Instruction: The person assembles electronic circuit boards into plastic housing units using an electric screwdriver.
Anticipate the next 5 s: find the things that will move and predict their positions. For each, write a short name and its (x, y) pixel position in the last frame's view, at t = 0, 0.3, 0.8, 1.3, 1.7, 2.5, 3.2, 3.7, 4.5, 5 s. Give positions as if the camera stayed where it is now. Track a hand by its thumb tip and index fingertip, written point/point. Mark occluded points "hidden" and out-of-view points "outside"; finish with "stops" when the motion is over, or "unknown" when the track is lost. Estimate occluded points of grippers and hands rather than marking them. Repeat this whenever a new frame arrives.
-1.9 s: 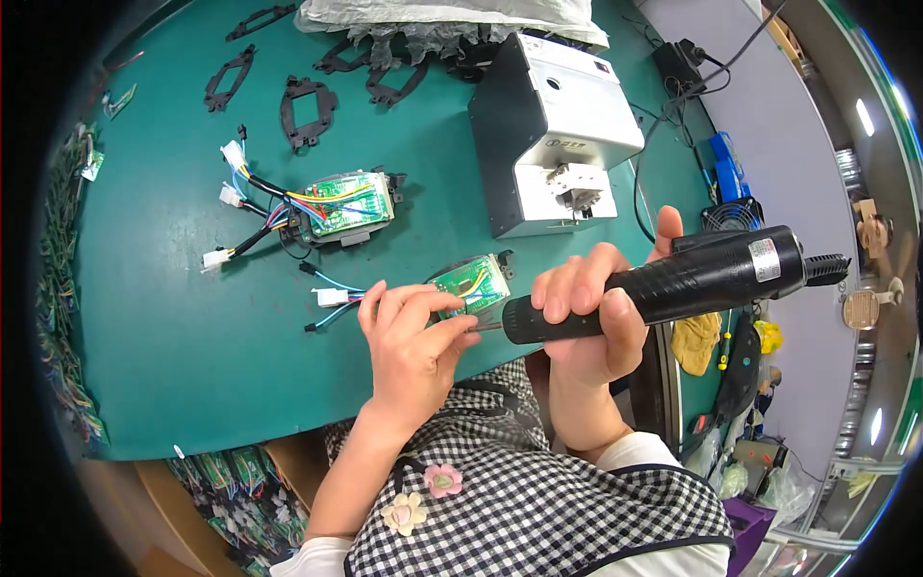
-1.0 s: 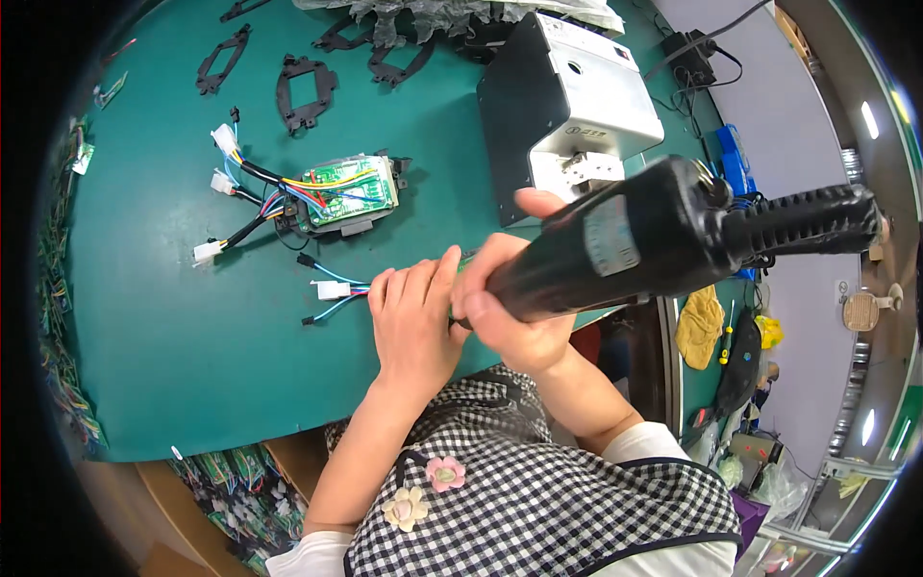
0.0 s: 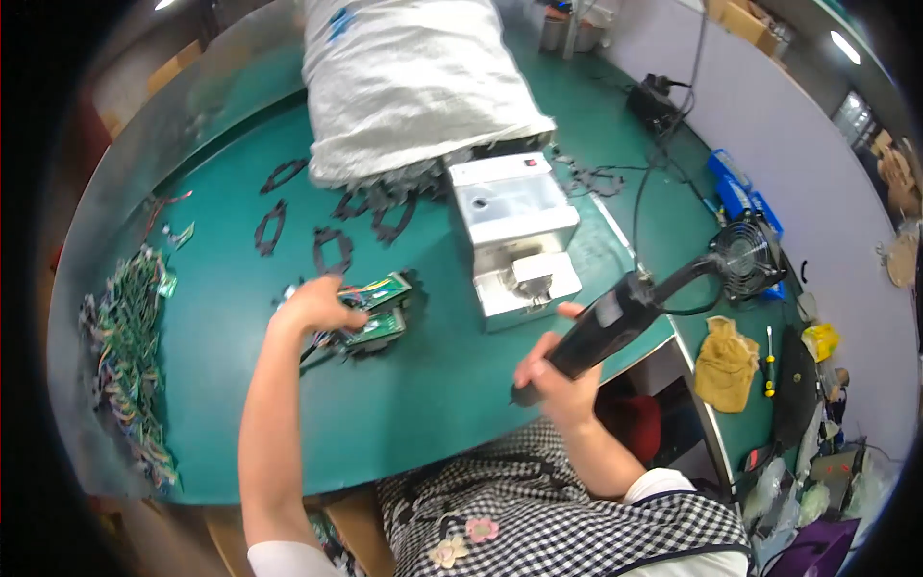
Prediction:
black electric screwdriver: (594, 332) (584, 337) (522, 308) (540, 307) (547, 308) (423, 308) (448, 324) stops
green circuit board in black housing with wires: (378, 293) (369, 304) (369, 304) (343, 242) (373, 395) (360, 359) (382, 364) (387, 389) (379, 366) (388, 367)
green circuit board in black housing with wires: (375, 327) (367, 351) (375, 366) (362, 391) (376, 391) (360, 364) (382, 360) (385, 380) (377, 357) (386, 359)
green circuit board in black housing with wires: (376, 340) (376, 340) (376, 340) (376, 340) (376, 340) (368, 336) (382, 349) (379, 368) (374, 345) (383, 349)
left hand: (363, 323)/(344, 295) (355, 369)/(330, 329) (365, 377)/(340, 317) (342, 250)/(321, 235) (369, 416)/(346, 370) (364, 365)/(343, 327) (394, 393)/(363, 341) (405, 412)/(363, 346) (393, 378)/(358, 325) (395, 383)/(364, 327)
right hand: (531, 364)/(562, 307) (525, 368)/(555, 313) (479, 355)/(493, 294) (491, 347)/(504, 294) (500, 350)/(510, 302) (433, 357)/(442, 295) (380, 343)/(401, 295) (393, 342)/(391, 331) (394, 342)/(391, 323) (399, 331)/(394, 324)

